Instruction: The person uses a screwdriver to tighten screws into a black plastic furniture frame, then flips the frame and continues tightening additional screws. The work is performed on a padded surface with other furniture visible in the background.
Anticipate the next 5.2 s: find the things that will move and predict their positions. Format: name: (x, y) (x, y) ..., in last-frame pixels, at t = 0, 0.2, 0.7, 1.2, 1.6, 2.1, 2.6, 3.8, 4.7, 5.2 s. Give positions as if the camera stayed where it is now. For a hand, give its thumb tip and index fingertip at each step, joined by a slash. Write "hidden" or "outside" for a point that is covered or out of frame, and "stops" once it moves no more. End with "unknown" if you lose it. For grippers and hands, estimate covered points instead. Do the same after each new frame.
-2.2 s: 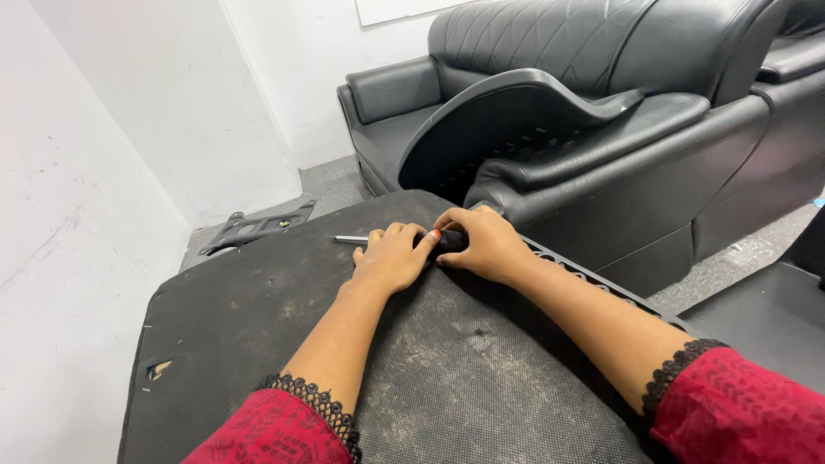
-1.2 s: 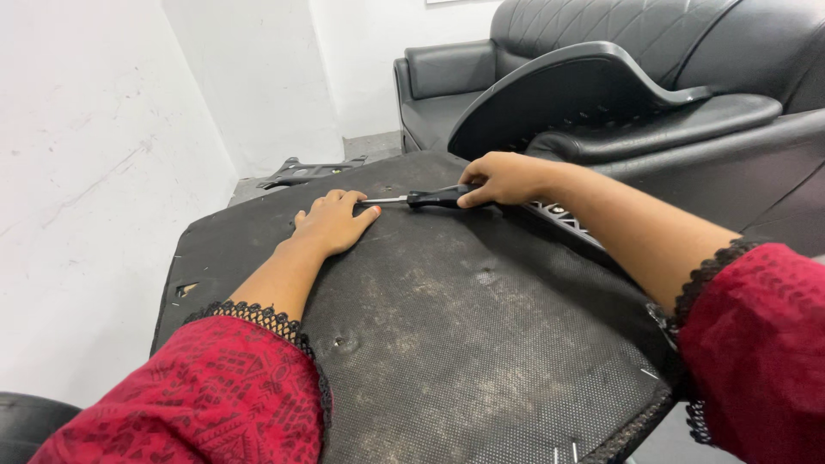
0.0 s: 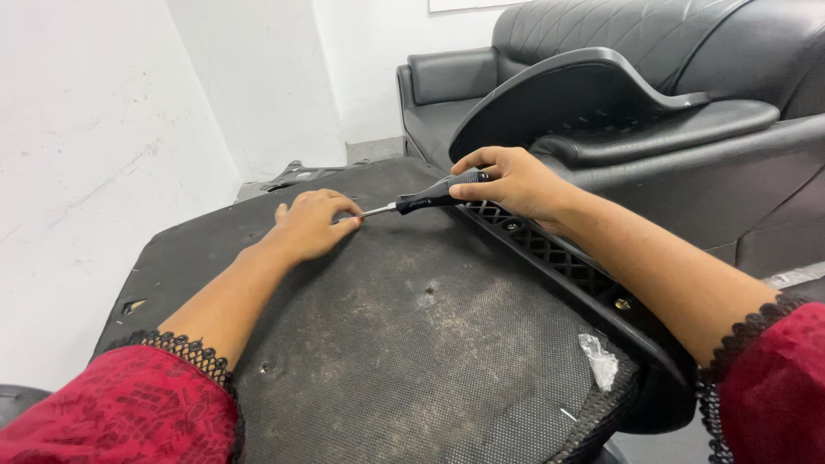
black-handled screwdriver: (423, 200) (449, 187) (571, 155) (691, 153) (640, 179) (645, 166) (629, 171) (623, 176) (605, 179) (607, 185)
left hand: (354, 224)/(356, 216) (396, 216)/(396, 211) (534, 201)/(538, 196) (625, 253)/(639, 237) (599, 280)/(612, 265) (602, 277)/(614, 268) (586, 276)/(600, 272) (582, 280)/(596, 281) (573, 281)/(602, 276) (580, 299)/(590, 293)
right hand: (454, 194)/(455, 174) (482, 173)/(492, 149) (650, 60)/(661, 49) (779, 38)/(724, 48) (705, 48)/(659, 81) (734, 42)/(668, 56) (688, 40)/(644, 64) (674, 24)/(647, 63) (606, 26)/(598, 46) (609, 24)/outside

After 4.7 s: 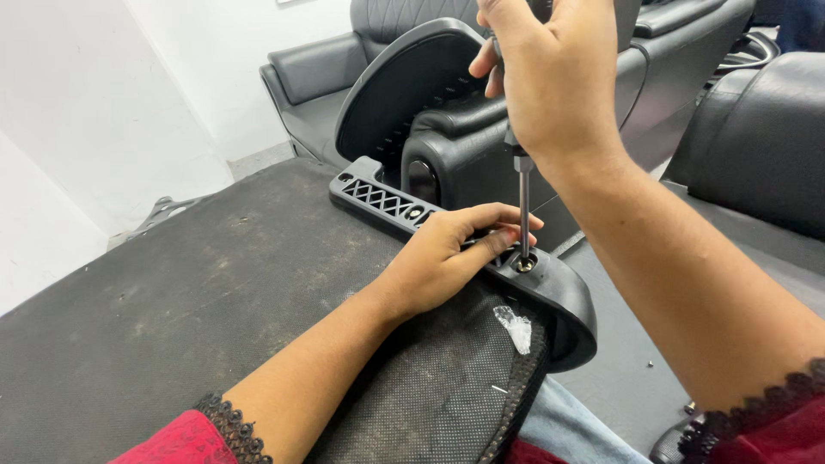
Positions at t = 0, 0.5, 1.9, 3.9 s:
black-handled screwdriver: (521, 135) (525, 140) (537, 124) (544, 120)
left hand: (515, 237)/(537, 226) (524, 252)/(530, 244) (495, 248)/(516, 240) (508, 286)/(515, 237)
right hand: outside/(486, 9) outside outside outside

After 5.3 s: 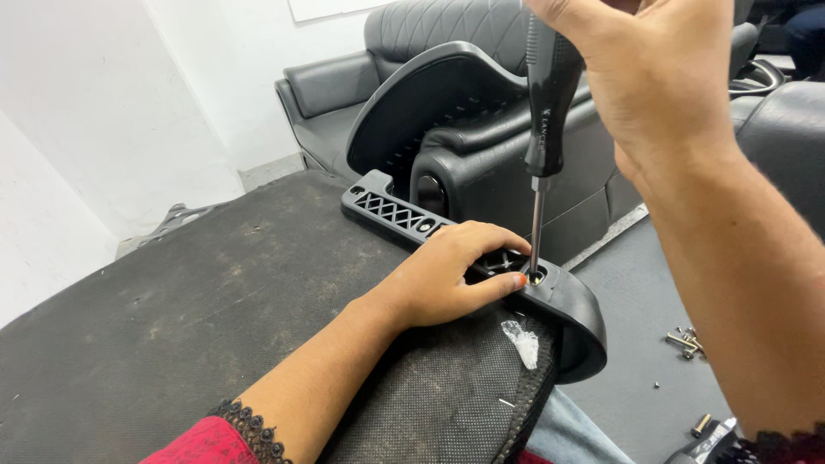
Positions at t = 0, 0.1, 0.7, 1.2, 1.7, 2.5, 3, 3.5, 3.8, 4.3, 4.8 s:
black-handled screwdriver: (547, 135) (541, 138) (540, 127) (529, 138) (517, 142) (517, 141) (523, 140) (534, 138) stops
right hand: outside outside outside (476, 17)/outside outside (485, 8)/outside (492, 12)/outside (487, 12)/outside outside (513, 5)/outside outside

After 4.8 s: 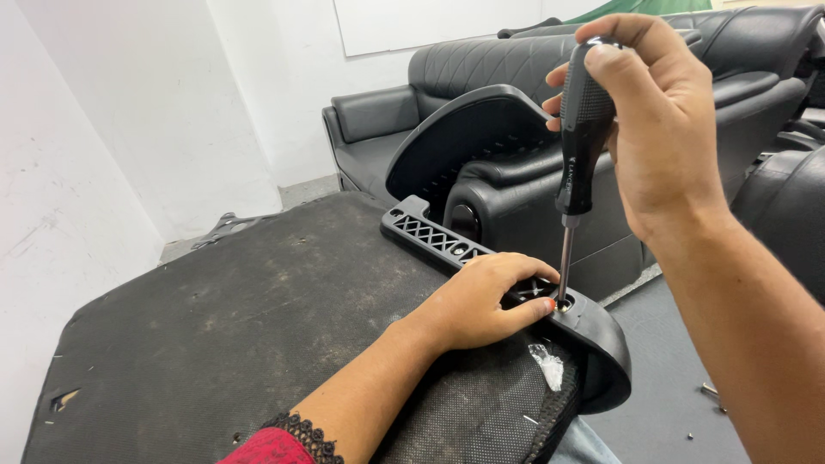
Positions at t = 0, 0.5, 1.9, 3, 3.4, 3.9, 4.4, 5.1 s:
right hand: (600, 50)/(583, 35) (565, 63)/(588, 30) (565, 65)/(586, 19) (557, 69)/(571, 42) (557, 70)/(556, 42) (602, 51)/(587, 34) (572, 55)/(587, 35) (567, 62)/(585, 32)

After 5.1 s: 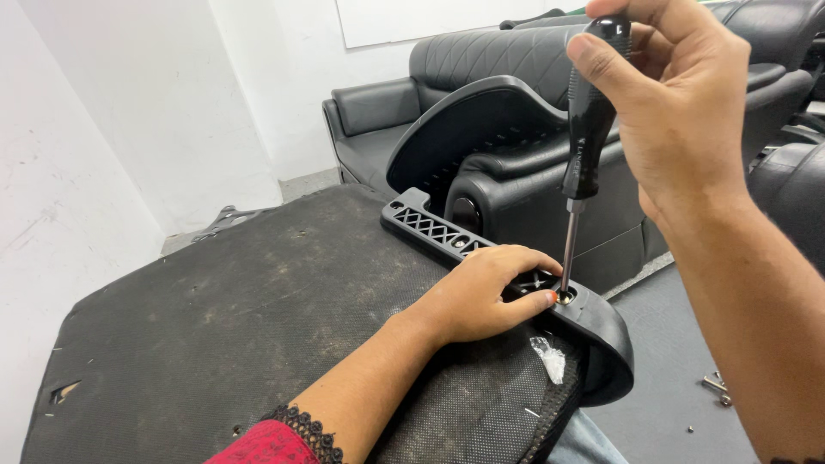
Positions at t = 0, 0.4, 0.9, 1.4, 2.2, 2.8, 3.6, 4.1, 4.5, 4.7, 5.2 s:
black-handled screwdriver: (584, 159) (589, 158) (586, 157) (587, 157) (586, 157) (573, 157) (563, 160) (574, 159) stops
right hand: (576, 47)/(595, 15) (581, 49)/(597, 20) (583, 49)/(601, 3) (565, 48)/(593, 18) (565, 53)/(592, 17) (553, 60)/(576, 16) (539, 79)/(558, 15) (537, 89)/(576, 20) (538, 88)/(579, 19) (548, 80)/(579, 15) (550, 73)/(582, 18)

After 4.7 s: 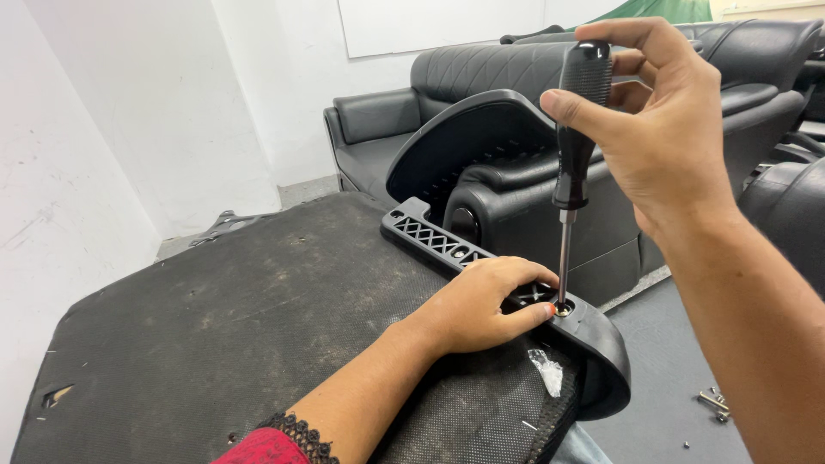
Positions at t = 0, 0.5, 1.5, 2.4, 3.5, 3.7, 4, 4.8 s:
black-handled screwdriver: (572, 175) (575, 174) (573, 169) (559, 170) (567, 170) (570, 170) (561, 171) (546, 164)
left hand: (549, 313)/(555, 286) (539, 310)/(553, 285) (540, 305)/(552, 280) (543, 303)/(551, 276) (537, 304)/(548, 278) (544, 311)/(549, 280) (550, 318)/(543, 279) (528, 303)/(522, 269)
right hand: (548, 99)/(577, 38) (549, 92)/(580, 41) (556, 81)/(577, 37) (527, 87)/(546, 40) (544, 84)/(567, 59) (544, 90)/(570, 57) (542, 90)/(566, 34) (523, 110)/(557, 33)

